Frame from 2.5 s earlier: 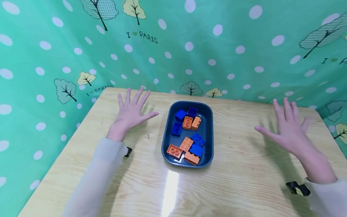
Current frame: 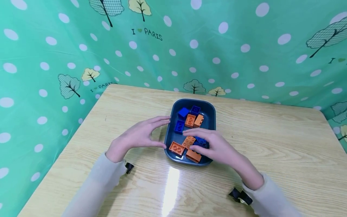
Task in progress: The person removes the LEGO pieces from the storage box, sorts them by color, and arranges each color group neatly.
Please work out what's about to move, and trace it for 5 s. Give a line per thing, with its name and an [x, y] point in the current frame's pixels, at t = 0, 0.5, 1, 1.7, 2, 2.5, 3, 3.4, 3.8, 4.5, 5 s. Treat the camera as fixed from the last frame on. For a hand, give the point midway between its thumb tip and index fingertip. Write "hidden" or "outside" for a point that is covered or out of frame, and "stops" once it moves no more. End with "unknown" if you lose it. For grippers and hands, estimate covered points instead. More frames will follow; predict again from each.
orange LEGO brick: [177, 148] [176, 147] [181, 145] [180, 141] [177, 138] [179, 137] [201, 123] [219, 118] [228, 118] [228, 127] [228, 127]
right hand: [185, 142] [170, 154] [171, 150] [173, 142] [174, 138] [179, 137] [201, 124] [221, 119] [230, 120] [230, 128] [230, 128]

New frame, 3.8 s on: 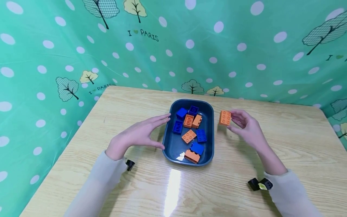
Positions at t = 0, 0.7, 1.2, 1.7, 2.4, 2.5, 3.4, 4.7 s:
orange LEGO brick: [225, 118] [226, 127] stops
orange LEGO brick: [189, 136] [189, 136] [189, 136] [189, 136] [189, 136] [189, 136] [184, 139] [175, 144]
right hand: [227, 120] [228, 128] [228, 128] [227, 123] [206, 129] [201, 132] [184, 142] [173, 145]

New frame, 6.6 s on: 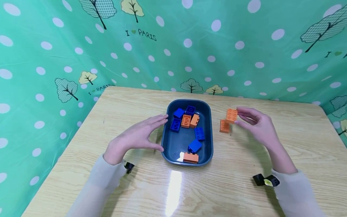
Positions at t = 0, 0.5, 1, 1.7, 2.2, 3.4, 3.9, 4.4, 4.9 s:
orange LEGO brick: [232, 116] [236, 122] [234, 127] stops
right hand: [236, 116] [240, 121] [237, 125] [235, 126] [236, 123] [210, 118] [197, 121] [184, 121] [188, 117]

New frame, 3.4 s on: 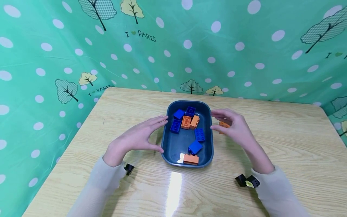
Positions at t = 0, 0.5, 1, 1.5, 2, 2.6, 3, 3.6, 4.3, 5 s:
orange LEGO brick: [195, 122] [195, 122] [195, 122] [194, 122] [189, 125] [186, 127] [183, 125] [181, 129] [205, 114] [243, 116]
right hand: [210, 119] [197, 122] [184, 122] [188, 118] [185, 123] [182, 126] [180, 126] [177, 129] [205, 113] [244, 116]

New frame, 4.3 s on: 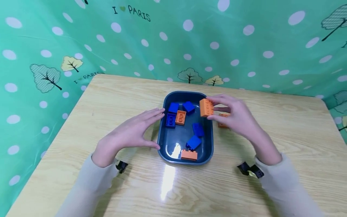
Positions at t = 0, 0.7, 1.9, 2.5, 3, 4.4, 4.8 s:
orange LEGO brick: [206, 108] [246, 110] [243, 121] stops
right hand: [206, 108] [247, 111] [242, 122] [242, 120] [242, 116] [210, 118] [195, 118]

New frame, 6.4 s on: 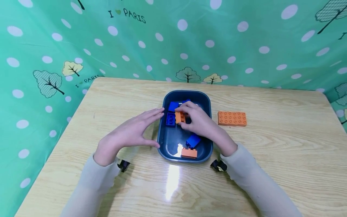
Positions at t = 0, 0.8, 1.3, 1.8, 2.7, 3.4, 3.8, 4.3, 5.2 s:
orange LEGO brick: [180, 118] [206, 96] [248, 100] [255, 118] [249, 120] stops
orange LEGO brick: [189, 154] [189, 154] [189, 154] [189, 154] [189, 154] [189, 154] [189, 154] [188, 154] [177, 148]
right hand: [175, 117] [211, 97] [251, 101] [258, 117] [254, 116] [225, 117] [205, 125] [186, 151] [175, 151]

